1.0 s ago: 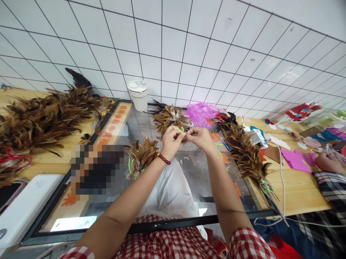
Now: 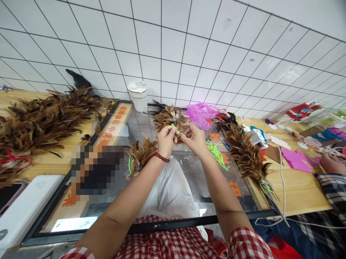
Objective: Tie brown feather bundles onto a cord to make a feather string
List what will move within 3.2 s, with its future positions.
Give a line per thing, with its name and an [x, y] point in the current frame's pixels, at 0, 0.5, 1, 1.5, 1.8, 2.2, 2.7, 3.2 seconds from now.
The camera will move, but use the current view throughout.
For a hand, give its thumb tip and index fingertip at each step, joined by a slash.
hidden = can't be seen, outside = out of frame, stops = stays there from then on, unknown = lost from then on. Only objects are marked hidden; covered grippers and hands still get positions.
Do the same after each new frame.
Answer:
left hand: [178, 127]/[177, 130] [181, 130]/[180, 133] [182, 132]/[183, 134] [182, 133]/[179, 131] [180, 132]/[178, 128] [174, 128]/[175, 128] [180, 130]/[180, 130] [168, 124]/[165, 123]
right hand: [182, 135]/[181, 127] [180, 138]/[178, 125] [184, 130]/[185, 132] [181, 135]/[181, 133] [183, 132]/[183, 133] [178, 135]/[178, 135] [188, 126]/[188, 129] [192, 124]/[193, 130]

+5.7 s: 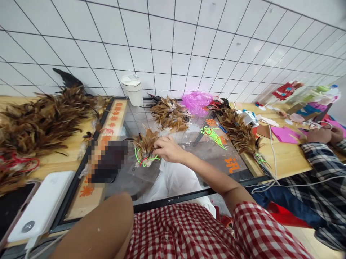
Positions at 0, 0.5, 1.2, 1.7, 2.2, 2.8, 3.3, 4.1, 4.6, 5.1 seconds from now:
thin white string: hidden hidden [186, 135] [181, 131] [182, 132] [176, 139] stops
right hand: [157, 154]/[154, 156] [172, 145]/[170, 135] [193, 132]/[194, 127] [189, 132]/[190, 127] [188, 133]/[188, 128] [160, 109]/[157, 100] [169, 116]/[171, 109] [209, 127]/[207, 127] [210, 124]/[210, 125] [223, 115]/[222, 116]

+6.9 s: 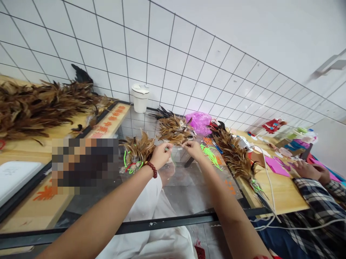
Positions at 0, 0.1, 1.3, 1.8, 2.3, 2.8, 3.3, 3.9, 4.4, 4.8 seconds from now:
brown feather bundle with green cord: hidden hidden [150, 161] [150, 161] [150, 161] [150, 161] [144, 168] [146, 143] [142, 140] [140, 137]
thin white string: [176, 145] [176, 145] [162, 140] [175, 156] [175, 157] [178, 159] [126, 109] [96, 117] [167, 139] [174, 154]
left hand: [172, 150]/[173, 147] [172, 149]/[173, 146] [162, 140]/[160, 141] [177, 149]/[175, 149] [174, 148]/[172, 149] [181, 150]/[179, 151] [130, 107]/[128, 109] [114, 120]/[117, 128] [171, 133]/[167, 135] [178, 143]/[174, 145]
right hand: [182, 145]/[182, 146] [181, 142]/[182, 145] [189, 147]/[184, 142] [184, 141]/[186, 147] [186, 140]/[189, 145] [180, 143]/[180, 141] [143, 179]/[137, 162] [141, 139]/[145, 141] [149, 180]/[149, 181] [185, 138]/[185, 143]

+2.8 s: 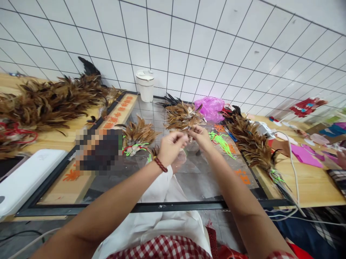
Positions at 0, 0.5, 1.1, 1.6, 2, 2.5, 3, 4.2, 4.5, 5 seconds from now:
brown feather bundle with green cord: [152, 153] [148, 156] [152, 132] [149, 129] [147, 126] stops
thin white string: [185, 147] [124, 94] [91, 104] [173, 126] [182, 143] [183, 145] hidden [176, 138] [181, 143] [186, 149]
left hand: [189, 138]/[186, 140] [129, 92]/[126, 94] [111, 106]/[115, 115] [176, 120]/[172, 122] [185, 131]/[181, 133] [186, 135]/[184, 135] [190, 137]/[193, 140] [176, 128]/[173, 129] [182, 132]/[179, 132] [184, 135]/[181, 136]
right hand: [187, 131]/[188, 129] [150, 166]/[144, 150] [147, 128]/[151, 130] [158, 168]/[158, 169] [193, 126]/[193, 131] [183, 130]/[185, 133] [175, 129]/[175, 128] [196, 135]/[191, 133] [197, 128]/[197, 132] [189, 130]/[190, 134]

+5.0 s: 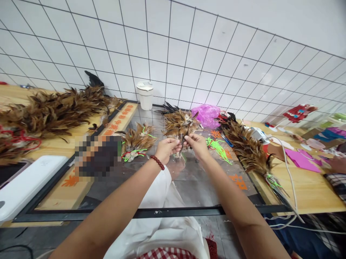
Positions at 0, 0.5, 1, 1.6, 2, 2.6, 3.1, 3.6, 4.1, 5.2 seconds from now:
left hand: [181, 141]/[178, 142] [184, 143]/[181, 145] [181, 142]/[180, 143] [182, 143]/[182, 144] [180, 141]/[181, 142] [185, 145]/[186, 147] [180, 141]/[181, 142] [183, 144]/[183, 145] [181, 141]/[182, 142] [183, 143]/[180, 145]
right hand: [185, 136]/[187, 140] [186, 135]/[186, 139] [187, 134]/[187, 135] [186, 136]/[187, 131] [178, 144]/[182, 130] [183, 139]/[183, 141] [178, 146]/[181, 132] [182, 142]/[184, 141] [178, 150]/[181, 132] [189, 140]/[188, 140]

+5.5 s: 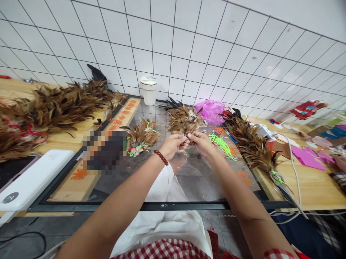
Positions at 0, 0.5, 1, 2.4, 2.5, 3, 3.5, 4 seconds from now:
left hand: [187, 138]/[187, 140] [188, 141]/[188, 142] [176, 131]/[177, 131] [181, 132]/[182, 133] [179, 131]/[180, 133] [181, 133]/[182, 135] [186, 137]/[187, 139] [184, 137]/[186, 138]
right hand: [188, 135]/[189, 138] [186, 137]/[190, 140] [185, 147]/[185, 147] [192, 136]/[191, 136] [191, 138]/[189, 137] [193, 131]/[194, 135] [186, 137]/[188, 139] [184, 141]/[188, 127]

